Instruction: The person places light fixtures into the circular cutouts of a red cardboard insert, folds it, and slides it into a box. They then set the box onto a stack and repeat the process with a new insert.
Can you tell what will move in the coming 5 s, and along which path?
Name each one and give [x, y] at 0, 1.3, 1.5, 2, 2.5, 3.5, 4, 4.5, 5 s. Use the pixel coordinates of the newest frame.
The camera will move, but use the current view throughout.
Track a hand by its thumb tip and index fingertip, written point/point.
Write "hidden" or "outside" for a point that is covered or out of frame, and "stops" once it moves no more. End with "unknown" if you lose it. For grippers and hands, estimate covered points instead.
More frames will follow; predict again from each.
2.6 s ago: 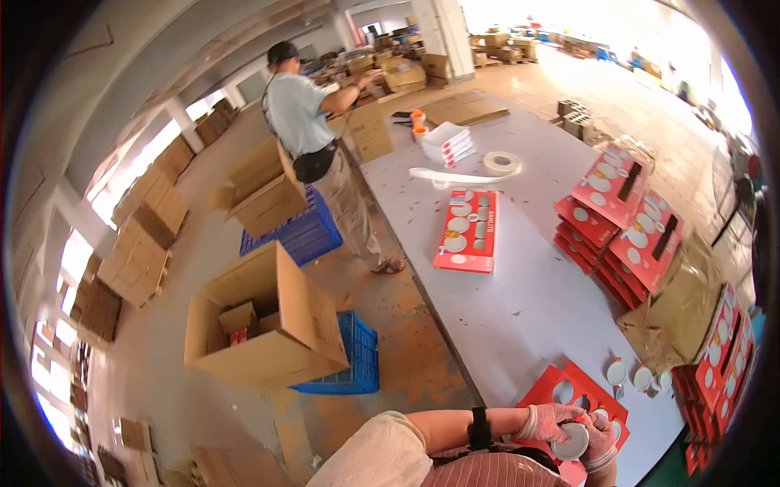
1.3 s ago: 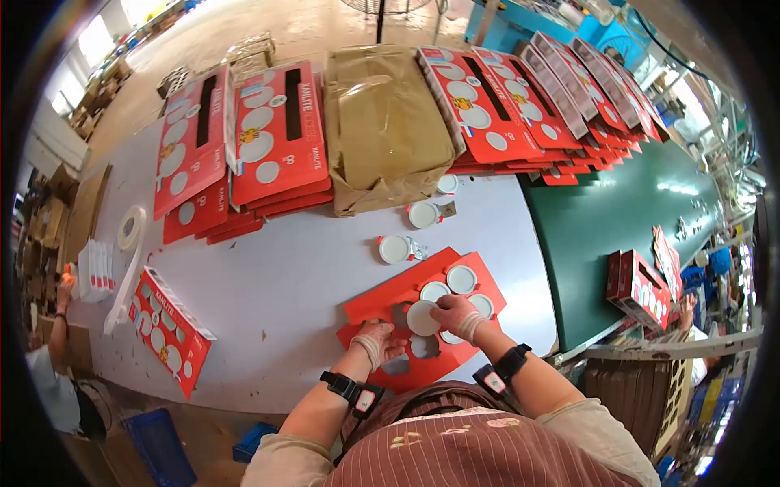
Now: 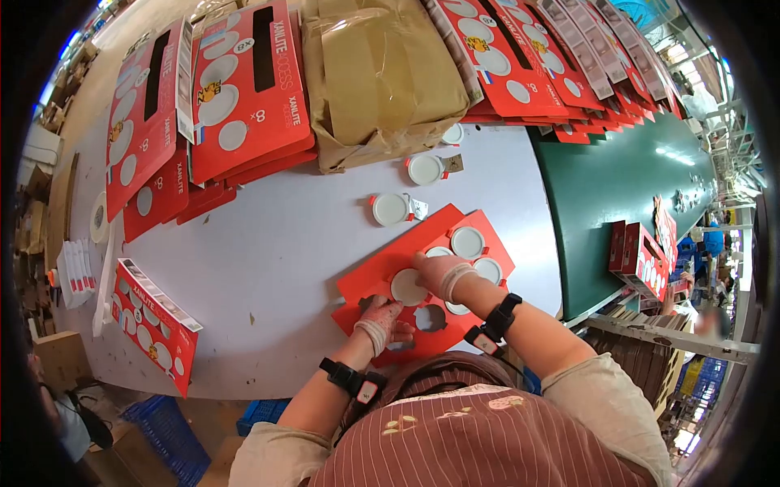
round white light fixture: [424, 169] [440, 255] [435, 327] [418, 375] [431, 344] [462, 358] [459, 348] [456, 339] [429, 323]
left hand: [400, 303]/[397, 301] [414, 318]/[392, 290] [432, 330]/[421, 300] [417, 382]/[416, 341] [410, 352]/[393, 329] [445, 365]/[442, 351] unknown
right hand: [420, 280]/[425, 267] [451, 253]/[446, 239] [456, 321]/[449, 307] [435, 357]/[433, 353] [439, 356]/[445, 333] [471, 369]/[463, 353] unknown

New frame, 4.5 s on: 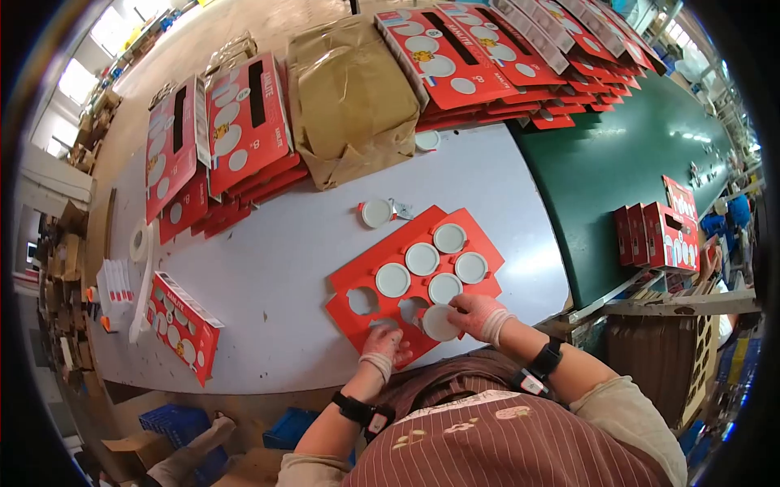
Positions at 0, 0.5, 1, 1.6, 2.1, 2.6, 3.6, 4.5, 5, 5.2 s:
round white light fixture: [440, 323] [419, 312] stops
round white light fixture: [427, 141] [427, 141] [427, 141] [427, 141] [428, 140] [443, 163] [365, 397] [351, 357] [388, 314] [373, 303]
left hand: [400, 331]/[397, 327] [405, 331]/[398, 323] [411, 334]/[404, 323] [412, 330]/[404, 321] [406, 341]/[389, 330] [394, 343]/[386, 330] [378, 391]/[366, 339] [375, 343]/[362, 321] [342, 308]/[326, 295] [347, 299]/[339, 284]
right hand: [450, 316]/[453, 311] [428, 309]/[434, 300] [430, 308]/[428, 292] [450, 245]/[454, 239] [428, 138]/[436, 131] [449, 174]/[448, 172] [376, 366]/[378, 365] [373, 346]/[375, 337] [403, 302]/[407, 298] [390, 292]/[398, 286]

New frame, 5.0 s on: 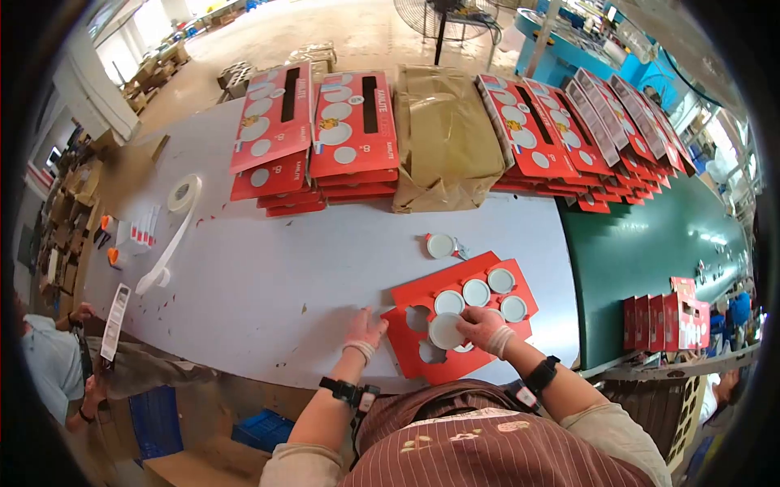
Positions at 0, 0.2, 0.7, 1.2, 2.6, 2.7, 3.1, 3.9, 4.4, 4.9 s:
round white light fixture: [447, 330] [432, 320] [422, 320] [418, 317] [426, 320] stops
round white light fixture: [440, 246] [440, 246] [440, 246] [440, 246] [438, 319] [442, 323] [449, 344] [450, 348] [442, 356] [444, 355]
left hand: [383, 323]/[368, 308] [395, 314]/[387, 300] [400, 326]/[410, 310] [404, 325]/[413, 313] [441, 330]/[433, 303] [438, 336]/[435, 312] [440, 356]/[438, 338] [403, 353]/[407, 345] [419, 362]/[425, 350] [420, 362]/[426, 352]
right hand: [458, 324]/[458, 324] [445, 315]/[449, 312] [433, 317]/[437, 314] [424, 321]/[437, 315] [448, 326]/[449, 305] [453, 334]/[455, 311] [461, 355]/[462, 340] [458, 348]/[461, 342] [452, 351]/[459, 345] [452, 346]/[453, 340]

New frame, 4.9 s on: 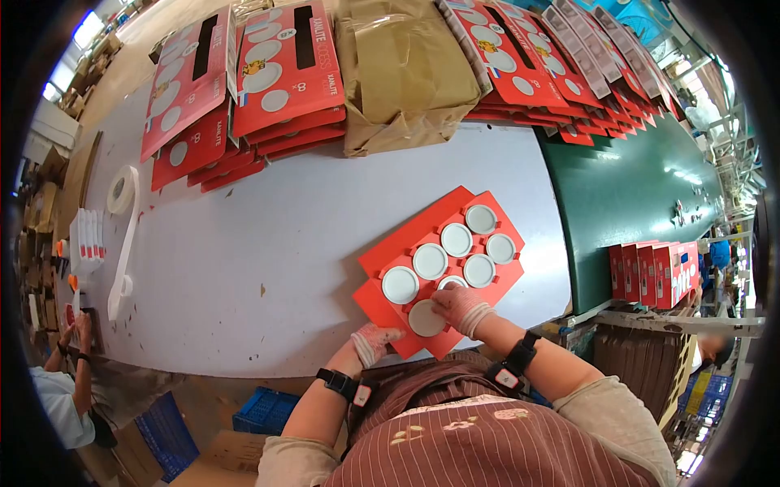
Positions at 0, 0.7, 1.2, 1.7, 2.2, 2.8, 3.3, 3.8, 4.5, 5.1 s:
red cardboard insert: [439, 273] [442, 274] [446, 274] [458, 266] [468, 260] [484, 257] [476, 253] [486, 249] [499, 231] [491, 229]
round white light fixture: [429, 261] [429, 261] [429, 261] [429, 261] [441, 267] [476, 285] [468, 291] [483, 285] [514, 272] [499, 268]
round white light fixture: [452, 285] [452, 285] [452, 285] [452, 285] [471, 287] [508, 274] [504, 282] [517, 279] [540, 260] [526, 251]
round white light fixture: [400, 285] [400, 285] [400, 285] [400, 285] [434, 294] [494, 311] [488, 315] [508, 303] [537, 271] [520, 269]
round white light fixture: [427, 318] [430, 320] [432, 321] [434, 323] [444, 319] [506, 310] [504, 317] [516, 312] [534, 291] [524, 284]
left hand: [401, 332]/[407, 317] [408, 339]/[412, 321] [411, 339]/[416, 322] [363, 316]/[353, 301] [461, 234]/[441, 222] [449, 236]/[439, 232] [454, 212]/[433, 206] [465, 212]/[443, 200] [482, 242]/[467, 219] [466, 233]/[454, 214]
right hand: [435, 310]/[435, 301] [438, 311]/[440, 303] [445, 321]/[452, 311] [511, 293]/[517, 288] [512, 249]/[513, 254] [511, 207]/[522, 208] [502, 207]/[501, 207] [499, 220]/[498, 206] [529, 220]/[511, 196] [480, 188]/[466, 183]

